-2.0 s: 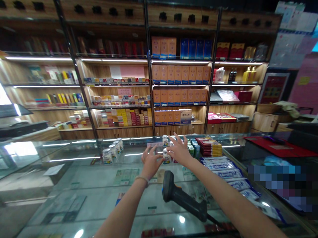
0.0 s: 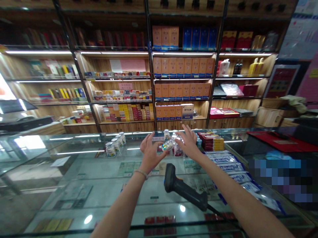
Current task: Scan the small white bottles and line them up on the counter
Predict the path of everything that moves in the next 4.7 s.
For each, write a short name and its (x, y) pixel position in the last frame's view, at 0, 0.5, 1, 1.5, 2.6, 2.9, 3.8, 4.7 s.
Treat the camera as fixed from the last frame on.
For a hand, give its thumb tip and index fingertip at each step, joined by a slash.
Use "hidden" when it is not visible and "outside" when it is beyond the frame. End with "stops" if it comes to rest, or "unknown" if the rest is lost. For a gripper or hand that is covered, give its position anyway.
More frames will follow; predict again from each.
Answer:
black handheld barcode scanner: (183, 188) (183, 188) (183, 188) (183, 188) (183, 188) (179, 185) (189, 178) (188, 176)
left hand: (166, 150)/(162, 145) (164, 150)/(163, 148) (167, 153)/(161, 139) (164, 152)/(163, 143) (164, 151)/(163, 143) (165, 152)/(163, 143) (163, 149)/(160, 141) (162, 148)/(159, 141)
right hand: (176, 138)/(175, 135) (175, 148)/(171, 141) (175, 147)/(173, 140) (174, 148)/(173, 141) (170, 193)/(178, 169) (170, 196)/(179, 177) (186, 182)/(183, 167) (180, 182)/(180, 174)

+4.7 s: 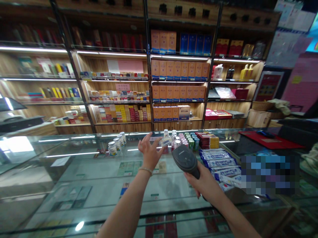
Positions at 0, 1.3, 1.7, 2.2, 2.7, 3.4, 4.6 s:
small white bottle: (166, 141) (165, 141) (165, 141) (166, 141) (167, 140) (170, 143) (172, 136)
black handheld barcode scanner: (191, 167) (180, 177) (182, 182) stops
left hand: (164, 146)/(161, 139) (163, 145)/(161, 138) (163, 145)/(160, 138) (164, 145)/(161, 138) (165, 145)/(162, 138) (171, 150)/(168, 146) (169, 140)/(167, 139)
right hand: (183, 174)/(182, 167) (174, 183)/(179, 173) (170, 190)/(177, 171) (175, 155)/(179, 143) (172, 135)/(176, 138) (172, 141)/(170, 135) (171, 134)/(175, 135)

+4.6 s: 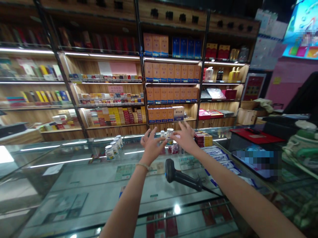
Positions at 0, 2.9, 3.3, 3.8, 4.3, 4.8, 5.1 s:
small white bottle: (169, 137) (104, 162) (104, 162) (104, 160) stops
right hand: (169, 135)/(172, 136) (108, 165)/(110, 164) (108, 166)/(109, 163) (108, 163)/(116, 151) (109, 160)/(115, 148) (121, 149)/(126, 137) (134, 145)/(136, 134)

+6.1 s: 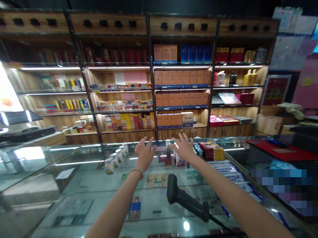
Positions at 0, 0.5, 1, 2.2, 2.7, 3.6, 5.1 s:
small white bottle: (168, 145) (168, 145) (168, 145) (166, 154) (166, 155) (174, 154) (173, 154)
left hand: (155, 146)/(153, 138) (162, 146)/(158, 138) (167, 147)/(164, 142) (164, 158)/(163, 157) (164, 158)/(163, 157) (172, 154)/(173, 154) (172, 156)/(169, 154)
right hand: (172, 144)/(173, 138) (171, 140)/(171, 136) (168, 141)/(167, 137) (165, 152)/(166, 150) (168, 154)/(166, 149) (175, 163)/(175, 142) (180, 157)/(179, 147)

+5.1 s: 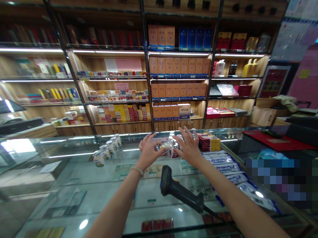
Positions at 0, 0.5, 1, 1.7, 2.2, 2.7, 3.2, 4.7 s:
black handheld barcode scanner: (179, 190) (179, 190) (179, 190) (179, 190) (179, 190) (176, 189) (177, 182) (184, 174)
right hand: (174, 149)/(173, 138) (176, 147)/(174, 141) (175, 149)/(174, 142) (171, 151)/(170, 138) (168, 184)/(171, 159) (166, 196)/(174, 179) (175, 188)/(175, 176) (180, 183)/(179, 169)

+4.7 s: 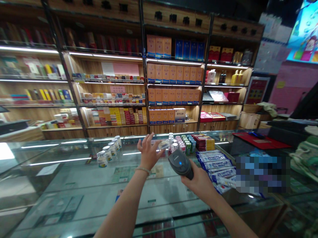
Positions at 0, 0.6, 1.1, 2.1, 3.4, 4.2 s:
small white bottle: (164, 145) (163, 145) (163, 145) (166, 142) (173, 146) (172, 141)
black handheld barcode scanner: (186, 169) (179, 175) (178, 177) (181, 183) stops
left hand: (164, 148)/(161, 142) (163, 149)/(160, 142) (162, 149)/(160, 142) (165, 146)/(161, 140) (170, 146)/(172, 143) (174, 148)/(168, 145)
right hand: (183, 176)/(181, 165) (178, 179)/(178, 171) (175, 184)/(175, 172) (173, 145)/(175, 139) (176, 145)/(175, 140) (176, 142)/(175, 141)

